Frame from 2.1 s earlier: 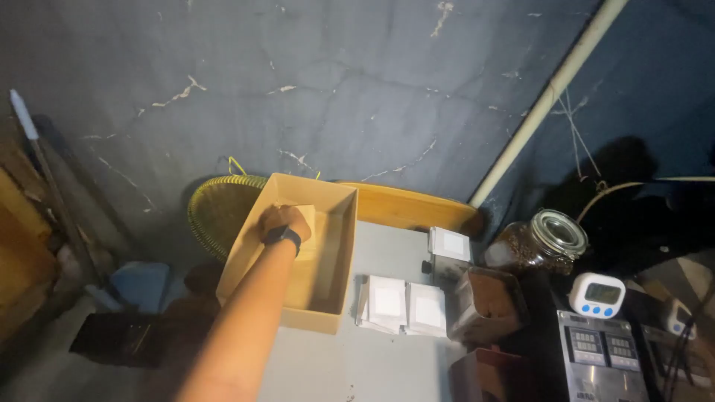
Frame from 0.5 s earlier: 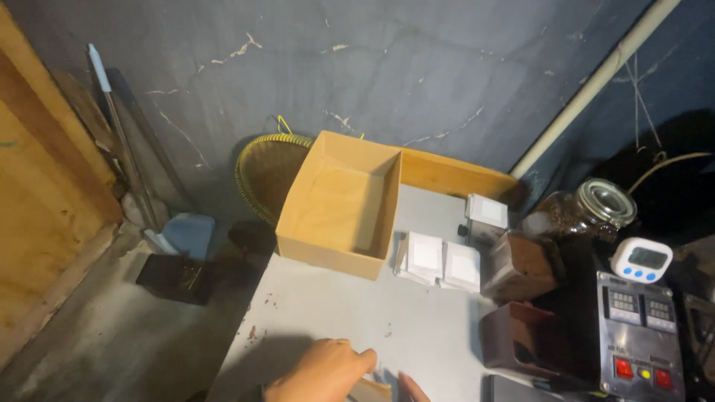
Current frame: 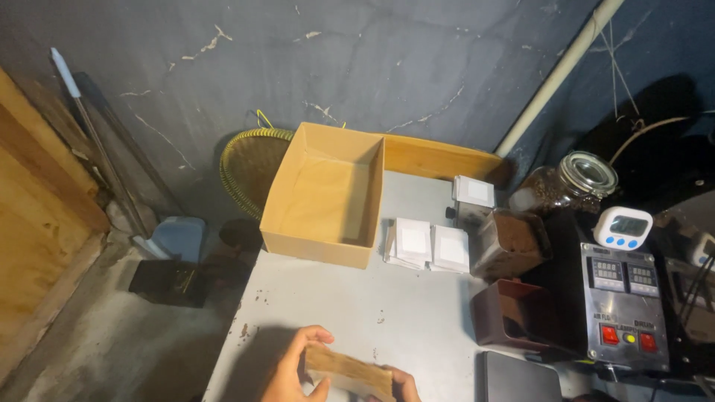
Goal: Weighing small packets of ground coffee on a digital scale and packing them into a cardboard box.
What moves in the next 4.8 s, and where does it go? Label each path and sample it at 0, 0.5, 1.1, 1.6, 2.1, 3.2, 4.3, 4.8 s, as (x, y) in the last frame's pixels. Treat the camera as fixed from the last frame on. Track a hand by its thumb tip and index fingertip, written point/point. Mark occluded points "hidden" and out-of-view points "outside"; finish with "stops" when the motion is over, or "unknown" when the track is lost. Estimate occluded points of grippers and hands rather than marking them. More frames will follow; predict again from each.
stack of brown paper pouches: (349, 374) (365, 386) (384, 355) (409, 354) (408, 343) (425, 361) (420, 335) (429, 295)
left hand: (319, 383)/(328, 342) (327, 391)/(334, 371) (364, 360)/(367, 355) (373, 349)/(384, 352) (371, 331)/(383, 338) (391, 342)/(397, 346) (403, 336)/(405, 320) (386, 312)/(388, 303)

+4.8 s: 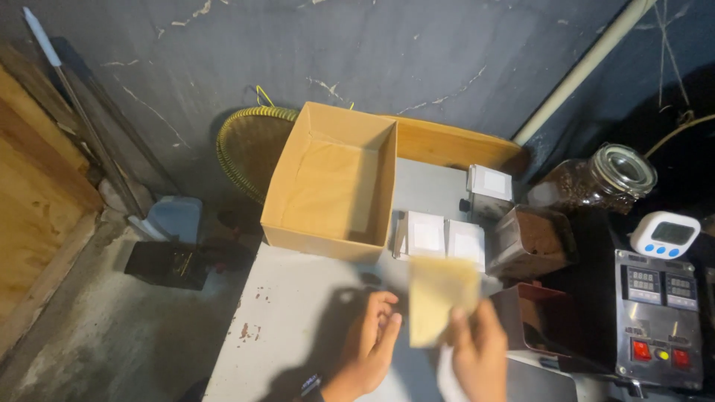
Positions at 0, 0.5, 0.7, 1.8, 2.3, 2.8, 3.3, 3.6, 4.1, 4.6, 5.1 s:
stack of brown paper pouches: (442, 300) (447, 171) (445, 179) (445, 193) stops
white drip coffee filter bag: hidden hidden hidden (425, 228) (433, 304) (435, 376) (432, 379) (431, 369) (430, 393) (430, 383) (427, 373)
left hand: (396, 318)/(397, 306) (402, 329)/(405, 318) (404, 333)/(408, 323) (400, 336)/(403, 334) (403, 347)/(398, 343) outside/(421, 395) (427, 386)/(417, 389) (427, 381)/(416, 386) outside/(444, 365) (424, 387)/(435, 356) (429, 391)/(433, 354)
right hand: (455, 310)/(458, 320) (456, 189)/(467, 177) (452, 191)/(464, 183) (430, 254)/(438, 259) (433, 301)/(424, 303) (423, 388)/(424, 397) (436, 376)/(436, 394) (439, 379)/(441, 391) (437, 396)/outside (431, 401)/(435, 388) (512, 367)/(532, 350)

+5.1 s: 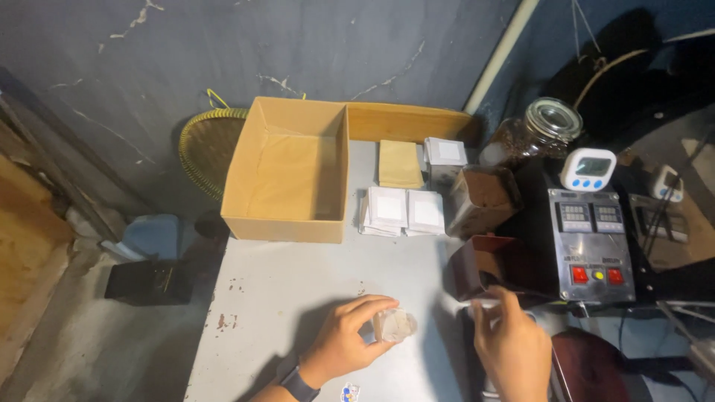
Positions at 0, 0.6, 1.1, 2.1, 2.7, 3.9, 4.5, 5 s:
white drip coffee filter bag: (393, 325) (386, 294) (388, 266) (394, 304) (390, 287) (336, 248) (347, 261) (395, 272)
dark red coffee tin: (489, 268) (470, 268) (427, 299) stops
left hand: (398, 340)/(396, 306) (394, 309)/(385, 279) (397, 282)/(386, 253) (399, 324)/(401, 291) (399, 309)/(394, 269) (346, 265)/(338, 238) (358, 280)/(350, 247) (395, 291)/(397, 258)
right hand: (475, 310)/(491, 292) (448, 293)/(452, 291) (390, 326)/(400, 318) (468, 323)/(459, 319) (470, 314)/(465, 311) (474, 313)/(467, 311) (482, 311)/(477, 310) (505, 313)/(498, 313)

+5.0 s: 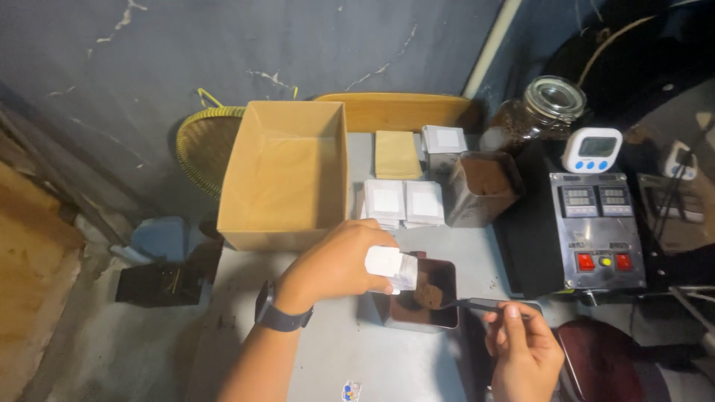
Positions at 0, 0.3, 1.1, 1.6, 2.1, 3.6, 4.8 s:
white drip coffee filter bag: (391, 268) (388, 291) (433, 302) (399, 330) (338, 351) (331, 340) (328, 355)
black spoon: (465, 304) (462, 310) (478, 256) stops
black digital scale: (508, 352) (508, 352) (516, 366) (455, 370) (371, 349) (365, 334) (370, 339)
left hand: (391, 289)/(394, 254) (392, 315)/(392, 284) (439, 315)/(436, 294) (405, 352)/(396, 323) (345, 364)/(334, 326) (340, 346)/(335, 326) (337, 358)/(315, 369)
right hand: (509, 307)/(501, 307) (482, 327)/(495, 300) (467, 401)/(559, 396) outside/(504, 391) outside/(423, 348) (395, 388)/(415, 330) (408, 380)/(417, 340)

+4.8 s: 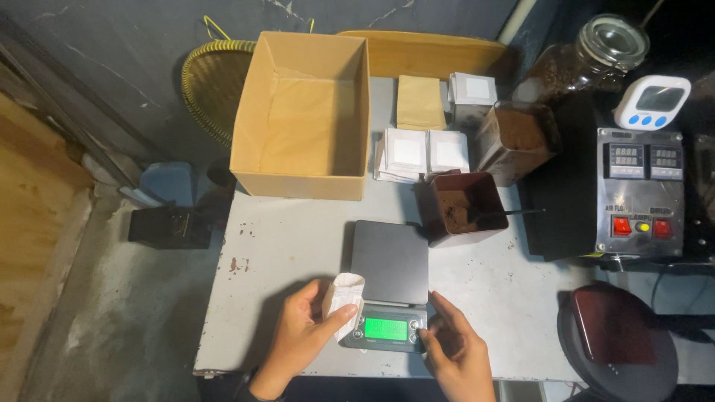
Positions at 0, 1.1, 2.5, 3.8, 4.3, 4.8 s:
white drip coffee filter bag: (343, 303) (338, 304) (445, 264) (340, 324) (344, 340) (329, 330)
left hand: (352, 307)/(330, 315) (347, 310)/(340, 306) (452, 283)/(443, 247) (348, 331)/(344, 296) (354, 346)/(347, 311) (338, 337)/(331, 326)
right hand: (421, 331)/(431, 294) (462, 268)/(506, 246) (540, 296)/(540, 283) (422, 335)/(434, 305) (423, 342)/(437, 309) (437, 349)/(449, 320)

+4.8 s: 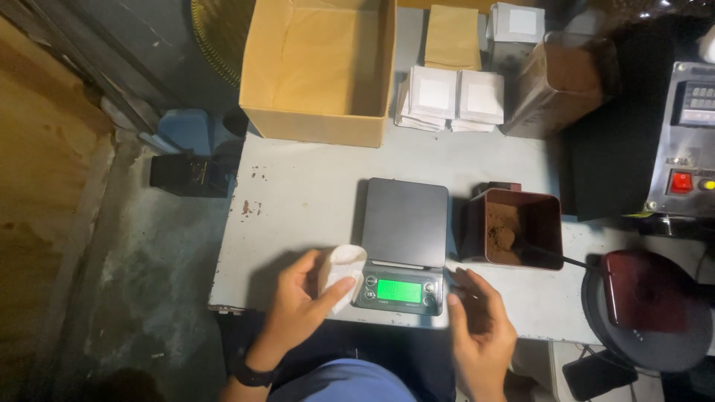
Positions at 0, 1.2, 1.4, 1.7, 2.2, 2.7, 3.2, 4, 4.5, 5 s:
white drip coffee filter bag: (342, 274) (325, 239) (327, 239) (325, 238) (324, 238) (328, 239) (414, 212) (503, 205) (530, 216) (546, 197)
black spoon: (553, 256) (553, 256) (553, 256) (553, 256) (553, 256) (553, 256) (559, 255) (588, 263) (601, 258) (628, 230)
left hand: (351, 281)/(344, 271) (334, 245)/(327, 239) (334, 245)/(329, 236) (332, 244)/(323, 238) (331, 244)/(319, 243) (336, 244)/(322, 243) (422, 234)/(415, 200) (489, 224)/(514, 186) (522, 236)/(541, 196) (546, 223)/(552, 188)
right hand: (452, 300)/(468, 273) (509, 289)/(511, 295) (507, 290)/(510, 294) (504, 290)/(509, 291) (503, 291)/(509, 291) (538, 296)/(545, 293) (578, 255)/(572, 250) (651, 277)/(628, 270) (669, 267)/(640, 259) (693, 249)/(666, 243)

